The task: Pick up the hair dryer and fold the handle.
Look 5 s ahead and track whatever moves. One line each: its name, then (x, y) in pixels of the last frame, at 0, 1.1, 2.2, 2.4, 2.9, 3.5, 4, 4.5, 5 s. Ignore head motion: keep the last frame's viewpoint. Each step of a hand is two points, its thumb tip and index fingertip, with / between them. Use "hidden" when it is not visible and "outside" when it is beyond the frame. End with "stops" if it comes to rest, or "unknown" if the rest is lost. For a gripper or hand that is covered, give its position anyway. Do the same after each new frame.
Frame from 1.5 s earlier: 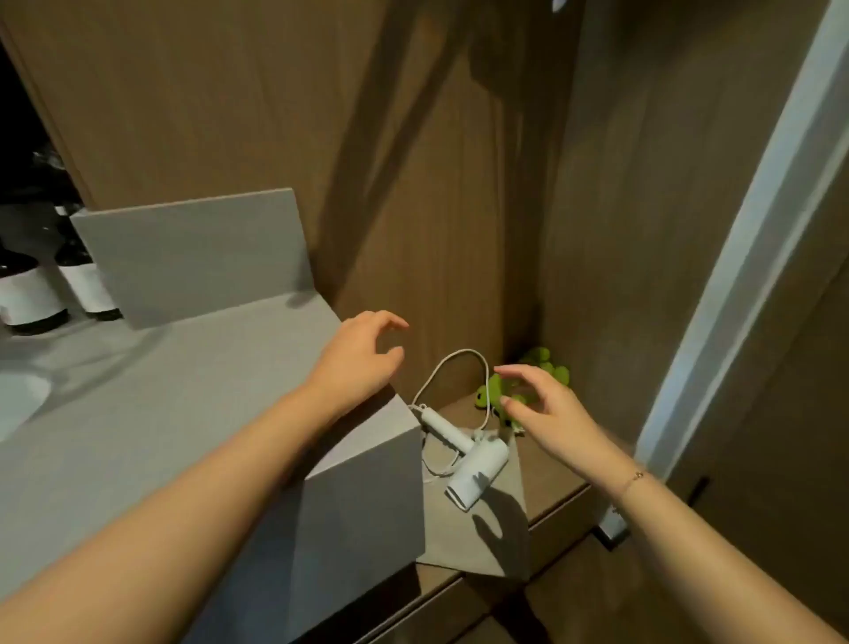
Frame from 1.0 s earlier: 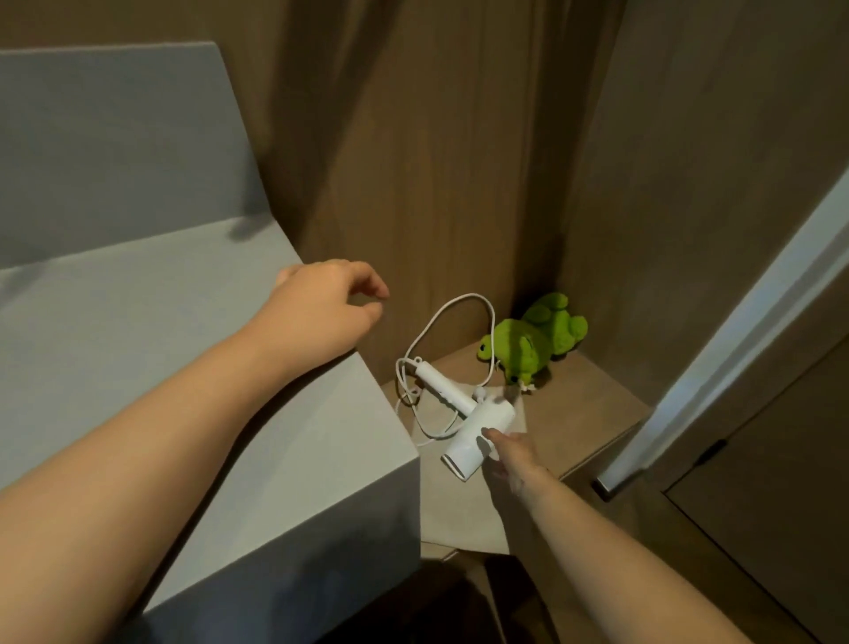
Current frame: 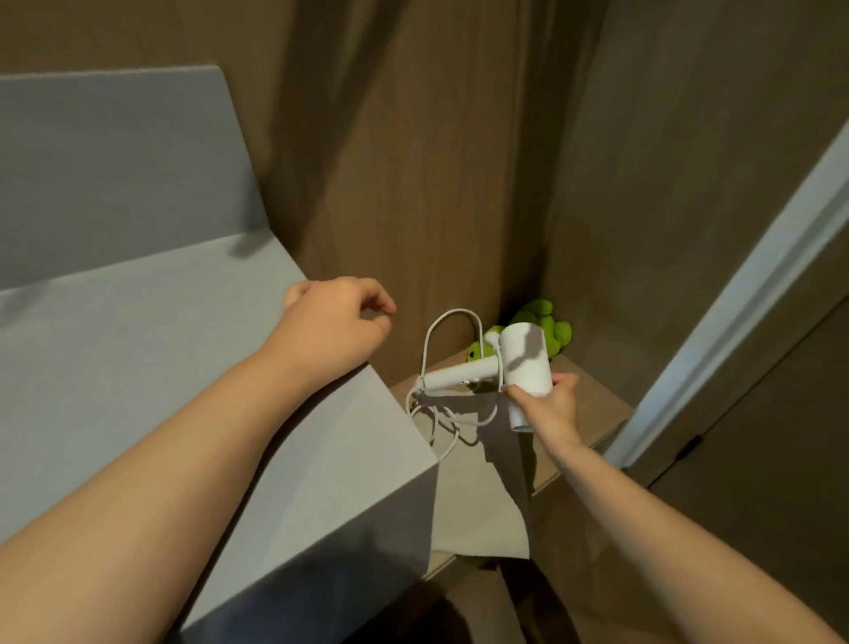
white folding hair dryer with cord: (520, 368) (348, 213) outside outside outside outside outside (7, 310) outside
left hand: (388, 308)/(400, 310) (350, 218)/(298, 179) outside outside outside outside outside outside outside
right hand: (506, 388)/(545, 378) (397, 226)/(374, 146) (97, 168)/(157, 177) (133, 140)/(175, 163) (167, 167)/(155, 181) (144, 151)/(158, 175) (130, 145)/(145, 164) (101, 154)/(114, 184) (126, 145)/(97, 186)

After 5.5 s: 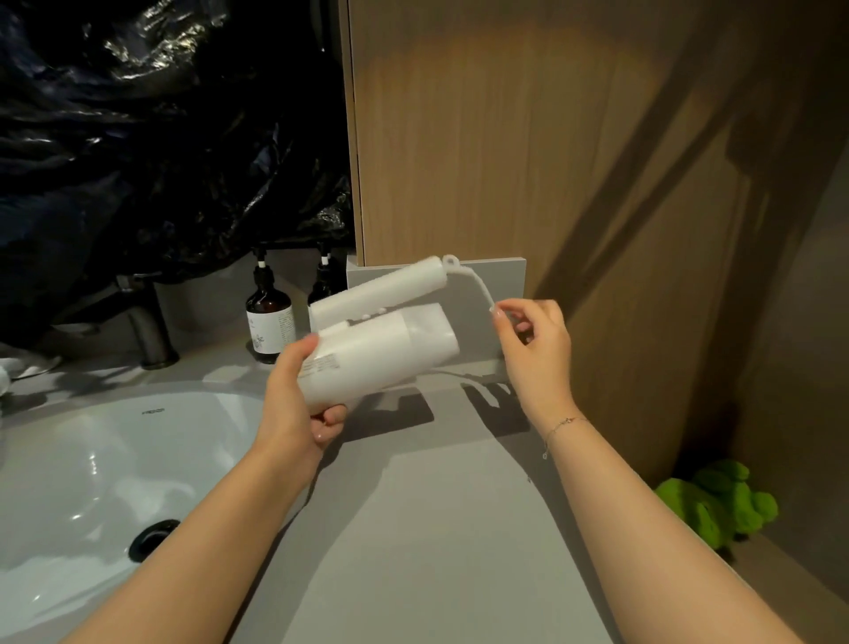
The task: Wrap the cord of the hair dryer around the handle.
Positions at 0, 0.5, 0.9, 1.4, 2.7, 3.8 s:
white folding hair dryer with cord: (377, 341) (305, 311) (324, 332) (357, 346) (394, 400) (368, 334)
left hand: (321, 344)/(334, 351) (270, 338)/(323, 353) (284, 344)/(309, 353) (308, 338)/(317, 346) (359, 371)/(355, 394) (320, 348)/(345, 352)
right hand: (497, 311)/(495, 308) (447, 336)/(444, 330) (417, 379)/(412, 395) (431, 355)/(429, 372) (496, 311)/(495, 330) (451, 353)/(447, 380)

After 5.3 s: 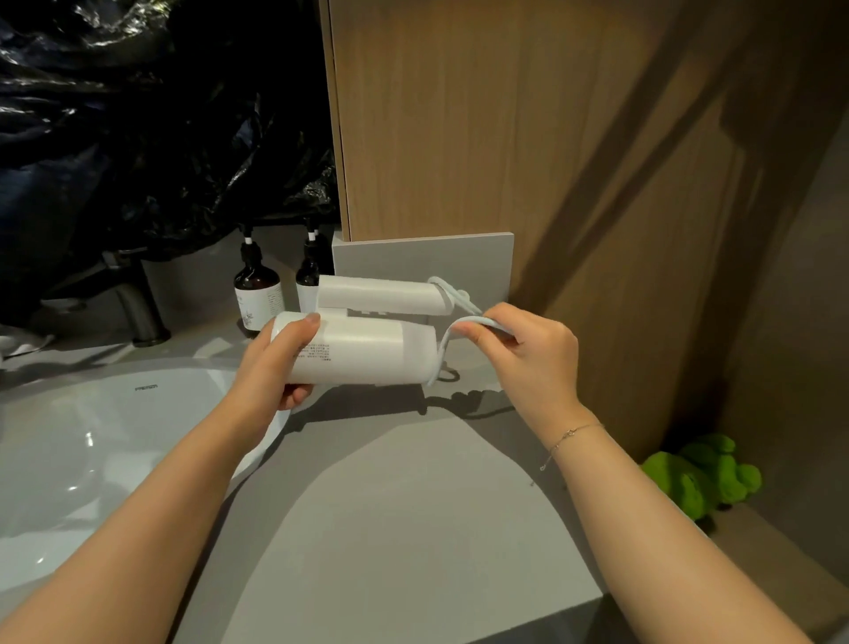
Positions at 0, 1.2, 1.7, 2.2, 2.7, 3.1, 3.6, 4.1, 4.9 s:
white folding hair dryer with cord: (365, 337) (378, 389) (347, 322) (350, 314) (343, 317) (365, 319) (381, 353) (390, 376) (385, 392)
left hand: (314, 314)/(318, 325) (327, 354)/(333, 378) (297, 320)/(338, 340) (303, 324)/(330, 331) (290, 320)/(309, 330) (307, 308)/(312, 312) (330, 325)/(337, 330) (347, 342)/(353, 352) (341, 353)/(345, 371)
right hand: (457, 322)/(468, 324) (479, 321)/(478, 344) (475, 322)/(472, 364) (442, 355)/(437, 373) (441, 344)/(437, 341) (457, 336)/(452, 330) (452, 353)/(477, 368) (467, 344)/(479, 340) (470, 334)/(490, 354)

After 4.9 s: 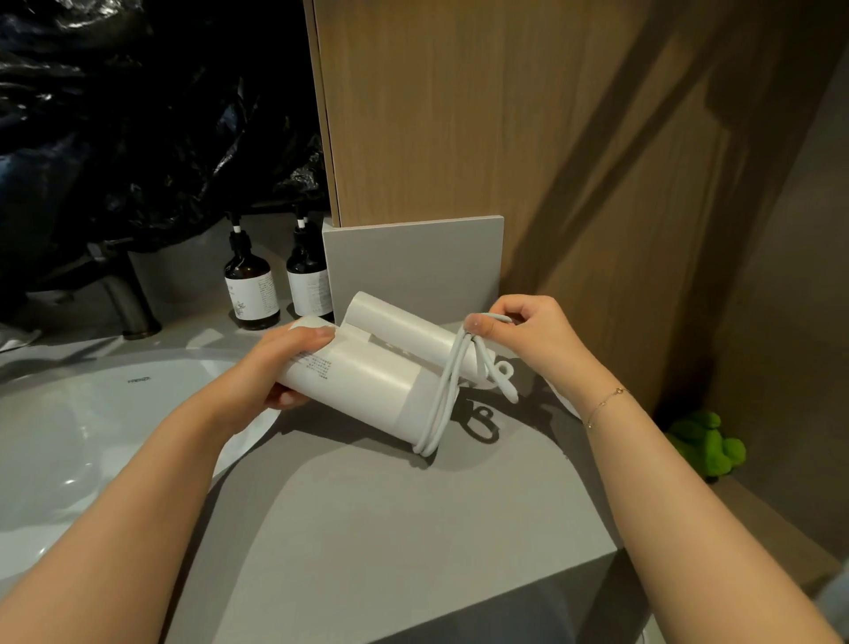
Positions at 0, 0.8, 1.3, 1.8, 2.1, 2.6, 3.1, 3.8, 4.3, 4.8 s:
white folding hair dryer with cord: (379, 373) (361, 310) (349, 306) (356, 308) (374, 311) (388, 317) (443, 366) (462, 401) (428, 370) (384, 324)
left hand: (335, 336)/(340, 354) (317, 320)/(352, 342) (315, 323)/(354, 337) (312, 313)/(329, 327) (326, 309)/(325, 320) (336, 309)/(338, 320) (395, 348)/(399, 352) (410, 372)/(420, 379) (373, 346)/(405, 364) (332, 326)/(358, 344)
right hand: (462, 315)/(482, 335) (457, 322)/(447, 325) (444, 333)/(446, 343) (432, 343)/(437, 353) (439, 352)/(459, 360) (509, 344)/(513, 352) (533, 301)/(565, 293) (540, 329)/(571, 340) (533, 296)/(523, 317) (501, 326)/(488, 331)

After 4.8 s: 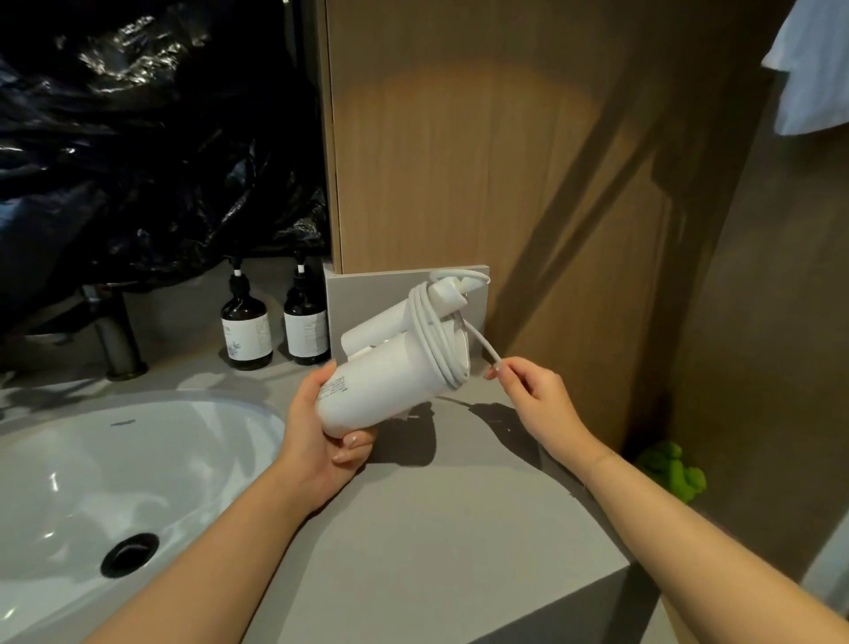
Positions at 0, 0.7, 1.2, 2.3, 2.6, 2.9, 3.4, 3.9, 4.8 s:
white folding hair dryer with cord: (391, 367) (384, 363) (392, 364) (435, 404) (458, 420) (458, 421) (453, 431) (398, 368) (382, 363)
left hand: (342, 369)/(367, 385) (342, 371)/(373, 388) (344, 368)/(358, 378) (396, 374)/(395, 383) (416, 387)/(418, 396) (418, 391)/(417, 400) (404, 397)/(415, 417) (351, 366)/(393, 399) (345, 373)/(374, 387)
right hand: (495, 367)/(483, 371) (459, 406)/(451, 386) (475, 412)/(472, 408) (515, 399)/(545, 393) (518, 386)/(533, 382) (538, 377)/(536, 384) (537, 357)/(535, 366) (480, 326)/(461, 334) (445, 393)/(439, 378)

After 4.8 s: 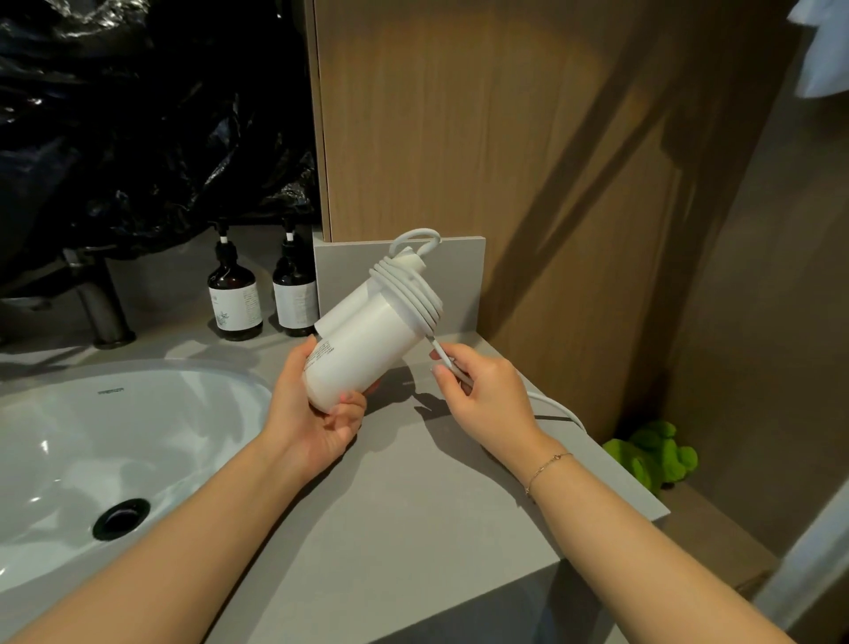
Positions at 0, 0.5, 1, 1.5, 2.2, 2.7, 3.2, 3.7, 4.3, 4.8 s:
white folding hair dryer with cord: (369, 333) (365, 331) (366, 336) (396, 350) (442, 386) (447, 417) (441, 413) (440, 413) (433, 417) (431, 409)
left hand: (330, 342)/(361, 358) (320, 329)/(340, 345) (322, 331)/(334, 346) (352, 332)/(353, 348) (403, 363)/(403, 362) (408, 380)/(411, 399) (413, 380)/(417, 401) (407, 380)/(414, 399) (400, 378)/(399, 392) (502, 338)/(502, 353)
right hand: (432, 365)/(428, 350) (438, 368)/(439, 370) (460, 382)/(465, 387) (440, 327)/(485, 331) (507, 321)/(536, 309) (516, 341)/(535, 352) (531, 326)/(545, 340) (538, 327)/(551, 355) (514, 320)/(511, 337) (508, 335)/(504, 354)

